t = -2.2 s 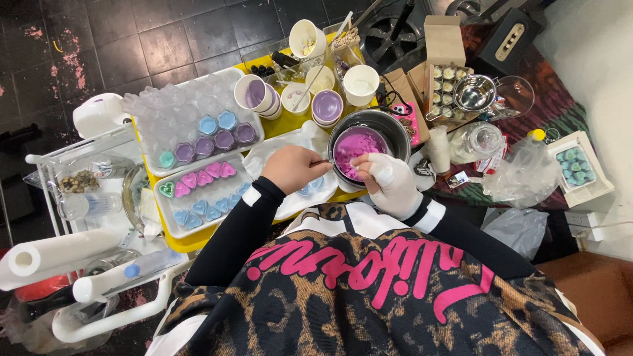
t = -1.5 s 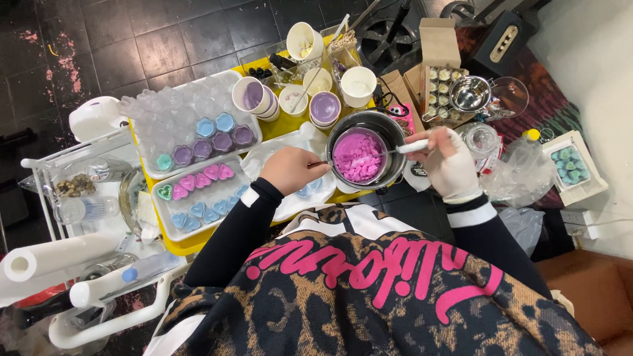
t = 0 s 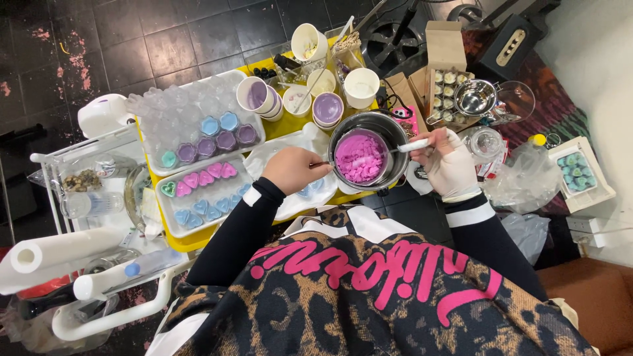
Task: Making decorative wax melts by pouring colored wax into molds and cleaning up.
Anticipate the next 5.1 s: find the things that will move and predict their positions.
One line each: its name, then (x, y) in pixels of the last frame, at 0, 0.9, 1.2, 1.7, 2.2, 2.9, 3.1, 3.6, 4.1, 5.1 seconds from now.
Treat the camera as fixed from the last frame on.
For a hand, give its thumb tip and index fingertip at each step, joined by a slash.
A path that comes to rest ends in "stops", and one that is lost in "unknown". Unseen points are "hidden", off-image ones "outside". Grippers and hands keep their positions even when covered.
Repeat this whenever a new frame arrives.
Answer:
white-handled metal spoon: (408, 147) (400, 147) (393, 150) hidden hidden (407, 144) (396, 148) (388, 153) hidden hidden
left hand: (329, 168)/(320, 171) (328, 166)/(325, 146) (317, 166)/(309, 132) (310, 163)/(311, 158) (309, 163)/(309, 159) (314, 162)/(315, 160) stops
right hand: (446, 130)/(432, 140) (436, 151)/(416, 154) (400, 167)/(407, 166) (376, 136)/(381, 136) (376, 159)/(382, 151) (443, 117)/(429, 134) (419, 143)/(411, 149) (395, 160)/(402, 158) (384, 169)/(390, 164) (378, 172)/(382, 163)

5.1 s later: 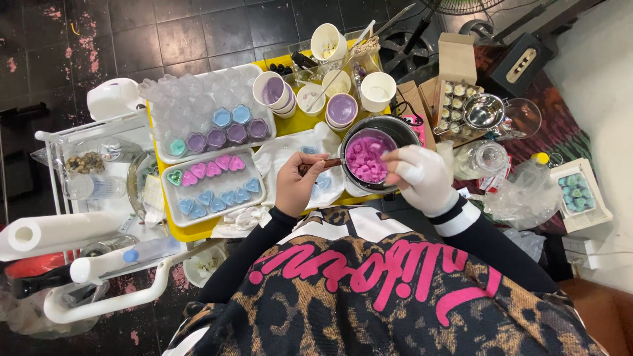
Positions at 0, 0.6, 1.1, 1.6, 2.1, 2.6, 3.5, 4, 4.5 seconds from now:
small wooden-handled pot of pink wax: (370, 157) (366, 154) (365, 154) (367, 155) (366, 158) (363, 163) (384, 149) stops
white-handled metal spoon: hidden hidden hidden (377, 160) (406, 145) (389, 141) (392, 111) stops
left hand: (320, 163)/(319, 163) (320, 163)/(319, 161) (319, 164)/(320, 161) (318, 162)/(319, 162) (311, 163)/(305, 154) (307, 169)/(294, 157) (289, 174)/(280, 159) (250, 189)/(249, 184) (219, 210)/(219, 204)
right hand: (385, 176)/(390, 168) (383, 172)/(389, 170) (365, 179)/(367, 177) (395, 173)/(392, 175) (420, 122)/(413, 120) (396, 114)/(394, 104) (443, 105)/(427, 118) (363, 202)/(361, 204) (276, 192)/(261, 173)

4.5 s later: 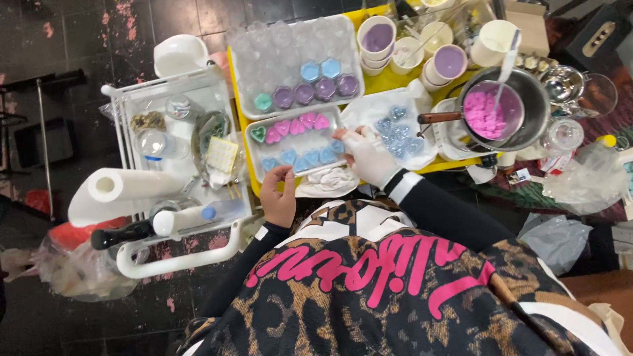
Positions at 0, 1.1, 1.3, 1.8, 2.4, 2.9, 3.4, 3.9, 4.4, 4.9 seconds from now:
blue heart-shaped wax melt: (337, 146) (359, 161) (370, 160) (365, 152) (363, 148) stops
white paper cup: (494, 42) (494, 42) (494, 42) (494, 42) (494, 42) (510, 17) outside (570, 27) (559, 33) (557, 34)
left hand: (291, 174)/(289, 169) (340, 166)/(349, 145) (356, 166)/(363, 150) (363, 156)/(361, 145) (369, 142)/(368, 138) (379, 81)/(379, 65) (452, 41)/(447, 41) (444, 56)/(441, 51) stops
right hand: (348, 157)/(335, 137) (360, 179)/(369, 142) (370, 181)/(379, 141) (450, 173)/(456, 149) (537, 43)/(533, 31) (495, 49)/(493, 42) (545, 49)/(545, 42) (535, 72)/(536, 67) stops

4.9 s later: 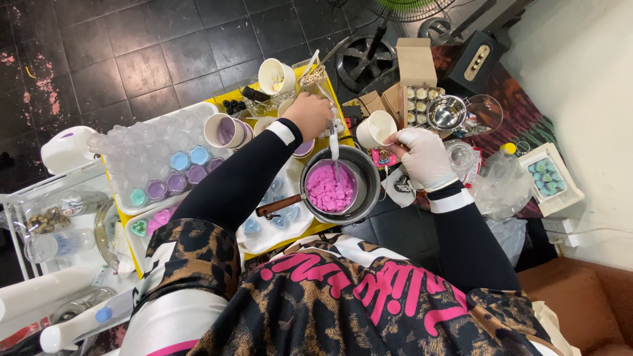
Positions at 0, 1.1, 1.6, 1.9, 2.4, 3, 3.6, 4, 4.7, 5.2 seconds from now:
white paper cup: (376, 130) (373, 131) (370, 131) (370, 131) (346, 115) (329, 119) (327, 142) stops
small clear glitter tube: hidden hidden hidden hidden (296, 106) (257, 164) (256, 232) (229, 256) (219, 278) (221, 276)
left hand: (325, 125)/(323, 124) (323, 129)/(322, 124) (331, 125)/(328, 115) (326, 114)/(322, 110) (289, 99)/(282, 95) (238, 161)/(241, 158) (244, 230)/(249, 223) (231, 258)/(234, 246) (215, 281)/(217, 275) (211, 284)/(216, 277)
right hand: (387, 147)/(388, 142) (386, 150)/(385, 145) (382, 150)/(382, 144) (382, 149)/(381, 143) (359, 131)/(358, 128) (348, 135)/(337, 117) (260, 240)/(252, 211) (232, 272)/(214, 239) (225, 282)/(216, 266) (227, 282)/(221, 272)

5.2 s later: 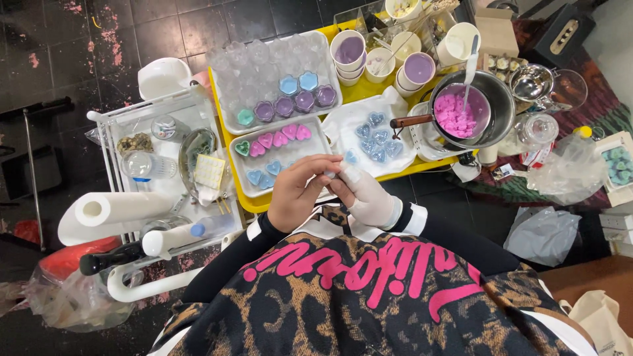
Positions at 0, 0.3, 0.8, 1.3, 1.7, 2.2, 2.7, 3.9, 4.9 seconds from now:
blue heart-shaped wax melt: (350, 157) (350, 157) (350, 157) (350, 157) (357, 154) (365, 158) (345, 174) (333, 189) (334, 189)
small clear glitter tube: (331, 174) (346, 175) (395, 174) (404, 174) (397, 169) (394, 166) (370, 170) (367, 178) (357, 185)
left hand: (327, 176)/(335, 168) (339, 177)/(348, 170) (341, 132)/(342, 129) (351, 132)/(353, 121) (354, 166)/(356, 143) (372, 175)/(357, 149) (361, 201)/(347, 162) (352, 215)/(344, 173) (352, 213)/(344, 174)
right hand: (332, 184)/(325, 176) (342, 186)/(336, 175) (393, 182)/(384, 173) (403, 180)/(394, 173) (397, 175)/(389, 165) (386, 170)/(381, 159) (372, 182)/(361, 159) (364, 189)/(363, 159) (365, 189)/(354, 179)

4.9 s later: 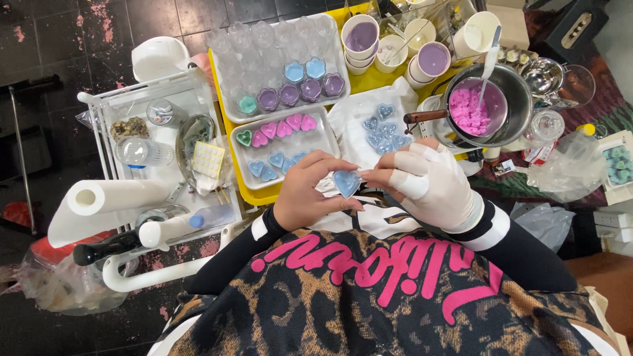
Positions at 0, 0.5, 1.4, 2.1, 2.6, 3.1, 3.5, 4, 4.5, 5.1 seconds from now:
blue heart-shaped wax melt: (346, 183) (346, 183) (347, 184) (347, 184) (346, 185) (347, 185) (348, 184) (347, 181) (346, 179) (324, 175)
small clear glitter tube: (367, 179) (364, 179) (364, 182) (362, 182) (362, 185) (359, 183) (363, 179) (366, 178) (370, 175) (374, 154)
left hand: (359, 208)/(352, 167) (359, 208)/(353, 169) (360, 208)/(353, 169) (360, 210)/(353, 171) (359, 209)/(351, 172) (360, 210)/(352, 172) (360, 210)/(353, 172) (360, 205)/(349, 169) (361, 203)/(347, 168) (341, 192)/(323, 165)
right hand: (374, 184)/(364, 173) (379, 186)/(364, 173) (379, 194)/(363, 177) (378, 195)/(363, 178) (378, 199)/(362, 180) (381, 200)/(362, 180) (377, 185)/(367, 174) (375, 187)/(377, 172) (371, 187)/(373, 170) (367, 158)/(369, 148)

